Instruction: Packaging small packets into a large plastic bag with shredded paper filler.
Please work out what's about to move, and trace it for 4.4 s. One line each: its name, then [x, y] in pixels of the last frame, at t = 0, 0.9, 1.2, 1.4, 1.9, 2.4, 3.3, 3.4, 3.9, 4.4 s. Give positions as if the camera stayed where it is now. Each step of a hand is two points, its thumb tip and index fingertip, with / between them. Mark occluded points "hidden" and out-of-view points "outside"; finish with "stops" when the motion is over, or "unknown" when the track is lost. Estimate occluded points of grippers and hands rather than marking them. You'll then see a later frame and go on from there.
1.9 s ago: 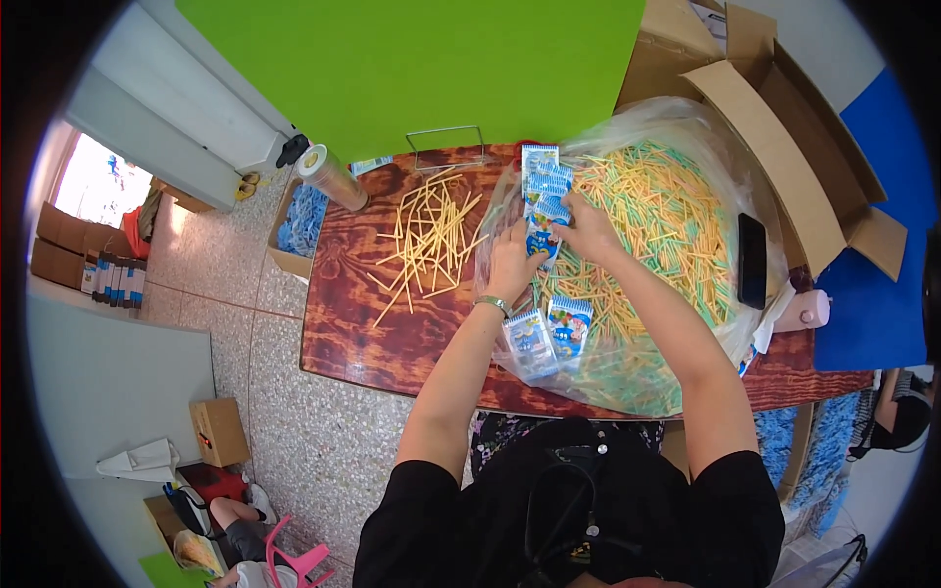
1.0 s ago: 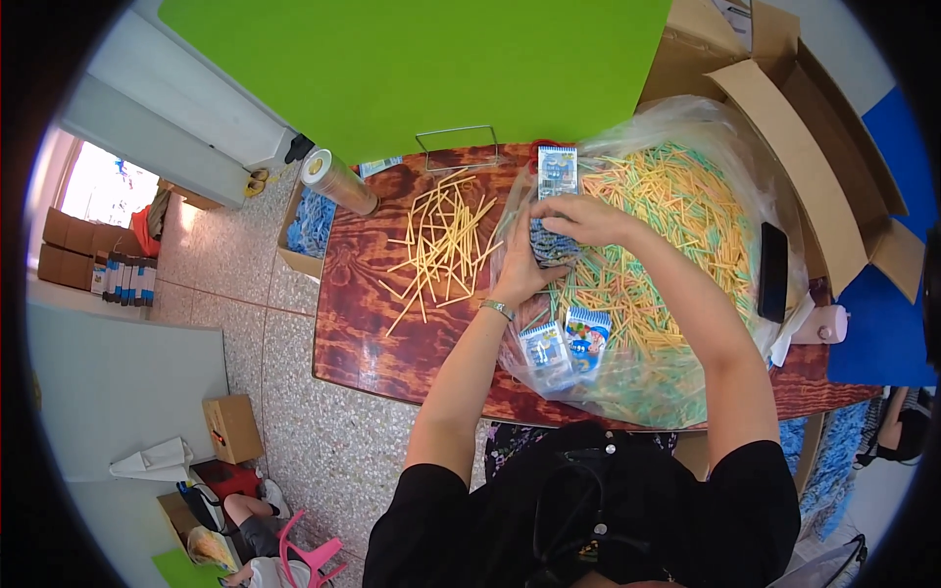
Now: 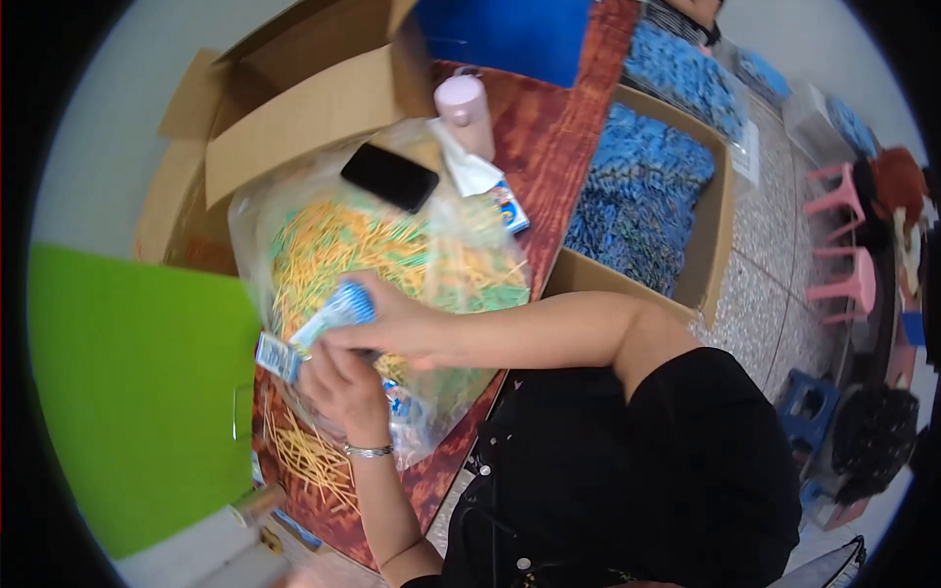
bunch of filled blue packets: [334, 318] [649, 190] [640, 179] hidden hidden hidden hidden hidden hidden hidden
left hand: [346, 348]/[328, 335] [545, 310]/[544, 274] [548, 305]/[543, 270] [551, 310]/[547, 272] [550, 316]/[548, 280] [546, 326]/[542, 289] [532, 322]/[531, 287] [530, 327]/[527, 292] [530, 335]/[521, 320] [459, 408]/[425, 398]
right hand: [330, 335]/[340, 287] [640, 194]/[654, 179] [635, 186]/[650, 171] [630, 180]/[669, 174] [600, 193]/[647, 179] [601, 188]/[648, 169] [568, 168]/[564, 151] [564, 167]/[561, 151] [618, 147]/[615, 140] [395, 385]/[381, 375]

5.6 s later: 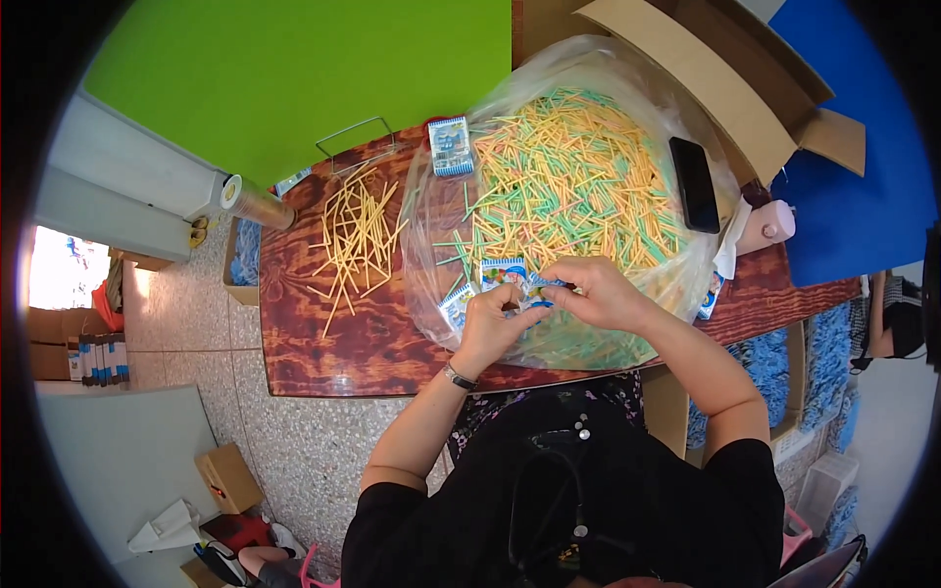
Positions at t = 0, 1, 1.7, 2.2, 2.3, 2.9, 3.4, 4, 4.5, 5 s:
single blue packet: [535, 291] [565, 307] [630, 311] [650, 317] [658, 320] [673, 345] [681, 319] [470, 232] [359, 282] [342, 292]
stack of empty clear-blue packets: [450, 146] [450, 146] [450, 146] [450, 146] [450, 146] [450, 146] [450, 146] [450, 146] [458, 152] [469, 188]
black smartphone: [694, 185] [682, 174] [718, 219] [736, 309] [738, 301] stops
large clear plastic bag of colored sticks: [566, 206] [566, 206] [566, 206] [587, 221] [589, 215] [579, 207] [569, 202] [569, 213] stops
left hand: [539, 309]/[522, 308] [566, 321]/[558, 305] [600, 324]/[601, 306] [617, 325]/[620, 305] [621, 327]/[627, 308] [634, 346]/[649, 332] [658, 326]/[667, 307] [484, 260]/[478, 249] [389, 294]/[364, 281] [483, 321]/[463, 288]
right hand: [548, 296]/[544, 283] [676, 200]/[709, 164] [725, 261]/[738, 220] [721, 331]/[750, 306] [720, 322]/[748, 301] [694, 224]/[692, 202] [690, 205]/[703, 191] [603, 183]/[602, 166] [454, 150]/[460, 121] [463, 177]/[462, 163]

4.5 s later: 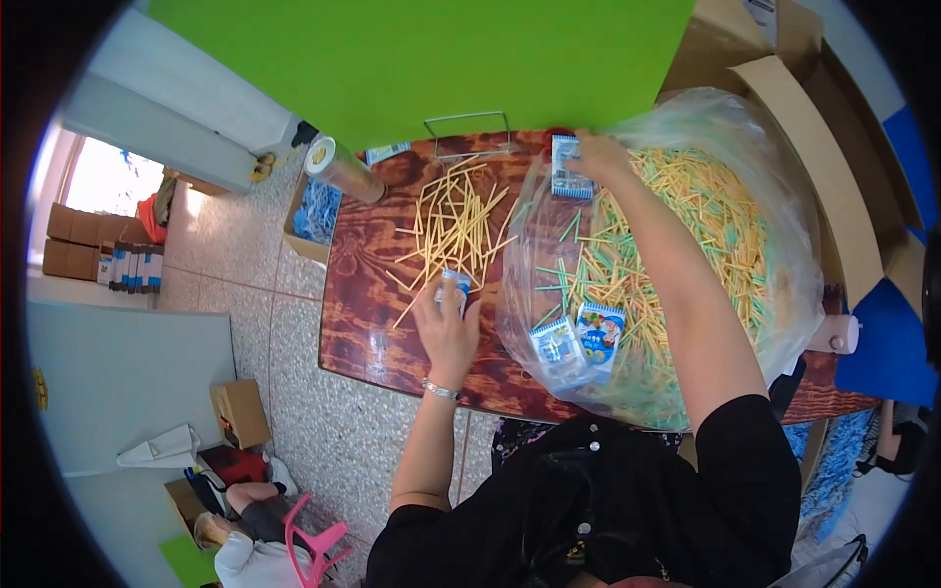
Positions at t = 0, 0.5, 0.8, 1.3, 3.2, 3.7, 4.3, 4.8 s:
stack of empty clear-blue packets: [572, 166] [594, 221] [612, 340] [599, 296] [502, 338] stops
stack of empty clear-blue packets: [557, 350] [561, 340] [569, 366] [470, 345] [468, 368] stops
stack of blue printed packets: [598, 337] [598, 337] [598, 337] [598, 337] [532, 390] [660, 452] stops
large clear plastic bag of colored sticks: [665, 257] [665, 257] [665, 257] [665, 257] [703, 270] [718, 294] [698, 292] [716, 266]
left hand: [477, 301]/[454, 282] [565, 351]/[553, 314] [565, 377]/[564, 336] [439, 332]/[434, 320] [618, 242]/[606, 242] [696, 296]/[688, 286] [704, 252]/[704, 239] [712, 242]/[694, 189]
right hand: [569, 163]/[581, 133] [590, 210]/[589, 190] [610, 330]/[616, 299] [602, 293]/[601, 271] [527, 380]/[529, 351] [709, 204]/[691, 184] [775, 160]/[763, 154] [851, 204]/[844, 190]

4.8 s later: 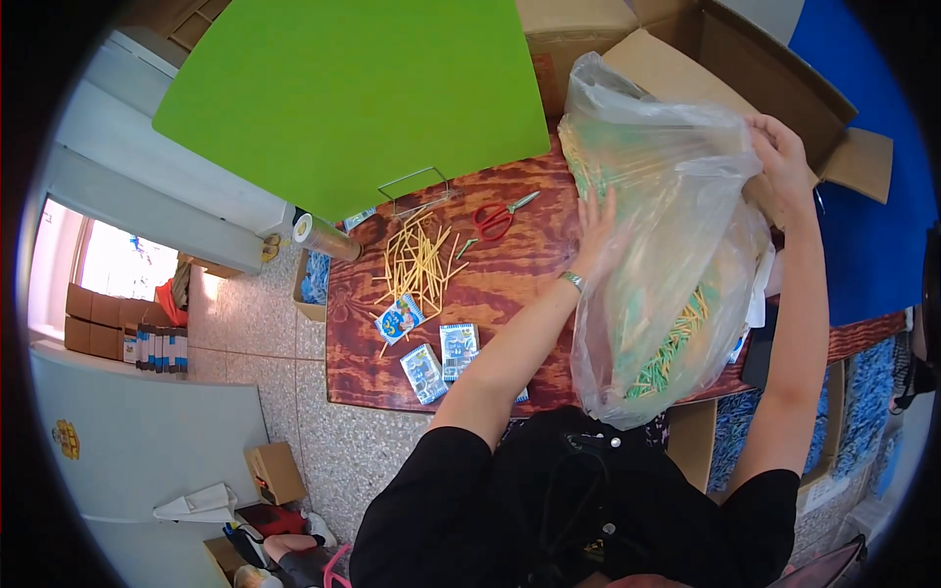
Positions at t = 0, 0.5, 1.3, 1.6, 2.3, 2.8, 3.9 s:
large clear plastic bag of colored sticks: [665, 250] [677, 246] [665, 259] [649, 276] [607, 232] [605, 240] [586, 249]
left hand: [634, 226]/[603, 185] [643, 207]/[610, 173] [647, 249]/[635, 229] [627, 287]/[640, 275] [565, 238]/[578, 224] [551, 226]/[564, 214] [506, 311]/[498, 271]
right hand: [747, 131]/[738, 122] [781, 124]/[774, 110] [745, 69]/[736, 56] [643, 167]/[640, 110] [696, 334]/[694, 324] [626, 336]/[619, 321] [588, 309]/[588, 281]

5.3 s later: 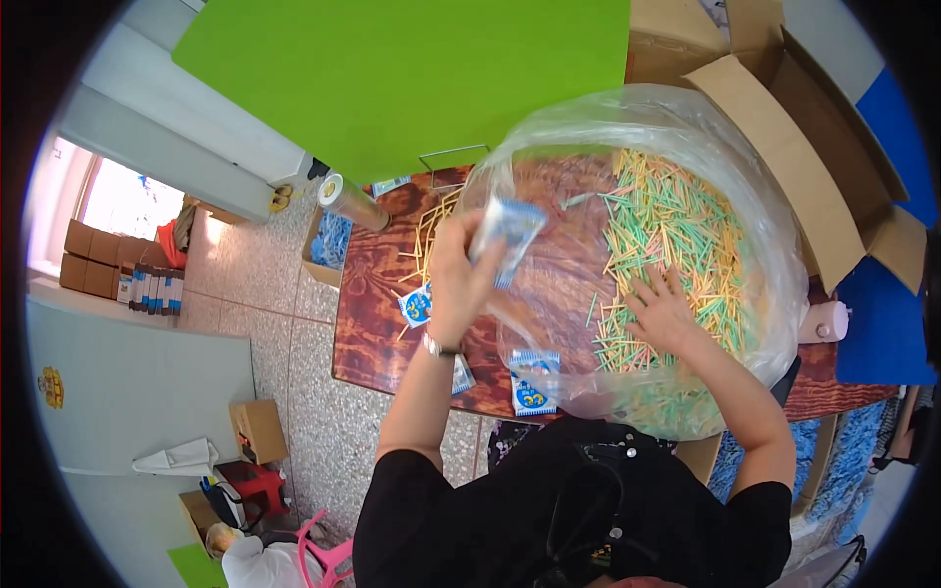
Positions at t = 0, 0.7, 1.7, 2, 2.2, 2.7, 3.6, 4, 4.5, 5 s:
stack of empty clear-blue packets: [507, 240] [557, 184] [640, 351] [645, 372] [633, 357] [524, 162] [502, 183] [483, 198] [540, 240] [555, 236]
large clear plastic bag of colored sticks: [640, 257] [649, 267] [660, 263] [665, 267] [662, 261] [628, 263] [647, 272] [637, 265] [640, 273] [667, 285]
red-handled scissors: [541, 206] [541, 206] [541, 206] [539, 209] [529, 201] [655, 109] [580, 158] [547, 198] [556, 186] hidden
left hand: [496, 237]/[481, 212] [553, 176]/[545, 171] [646, 340]/[652, 329] [653, 359]/[661, 348] [642, 346]/[648, 333] [520, 156]/[515, 149] [493, 178]/[487, 172] [468, 194]/[468, 186] [534, 231]/[531, 222] [679, 225]/[689, 206]
right hand: [628, 326]/[630, 295] [623, 314]/[622, 282] [557, 192]/[563, 189] [542, 193]/[543, 189] [536, 185]/[529, 178] [640, 82]/[622, 58] [589, 164]/[570, 139] [547, 207]/[538, 177] [656, 225]/[645, 200] [785, 232]/[786, 210]

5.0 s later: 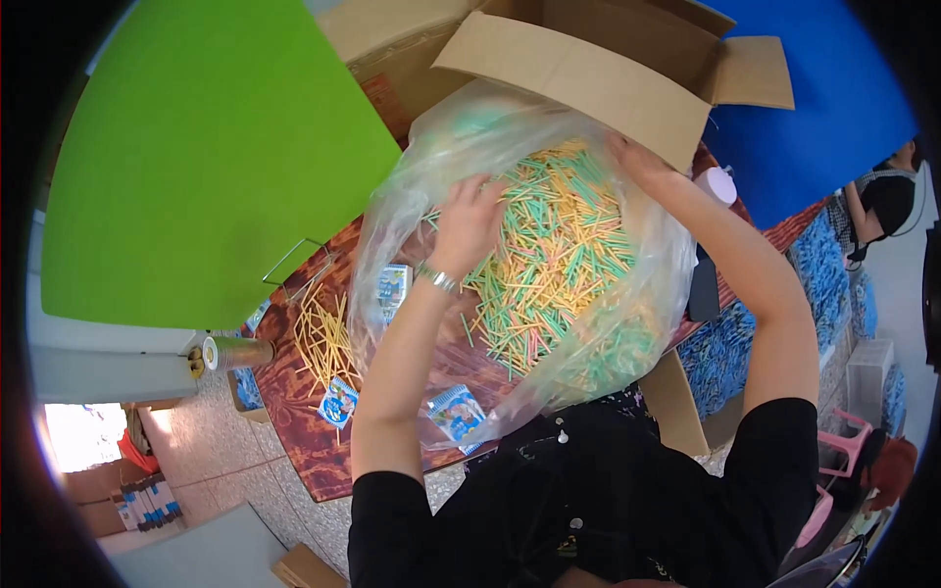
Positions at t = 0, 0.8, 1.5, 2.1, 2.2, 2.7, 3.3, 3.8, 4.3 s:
large clear plastic bag of colored sticks: [526, 265] [558, 269] [554, 268] [561, 265] [562, 268] [557, 272] [556, 270] [558, 268] [552, 263]
left hand: [500, 208]/[500, 184] [577, 147]/[584, 135] [630, 184]/[625, 150] [636, 159]/[629, 148] [637, 164]/[629, 157] [644, 175]/[640, 166] [646, 181]/[637, 168] [649, 197]/[631, 181] [653, 320]/[654, 282]
right hand: [619, 139]/[609, 119] [676, 246]/[674, 218] [678, 263]/[679, 240] [674, 246]/[676, 223] [675, 247]/[676, 225] [664, 240]/[663, 210] [669, 191]/[655, 187] [665, 206]/[656, 197] [675, 267]/[680, 247]

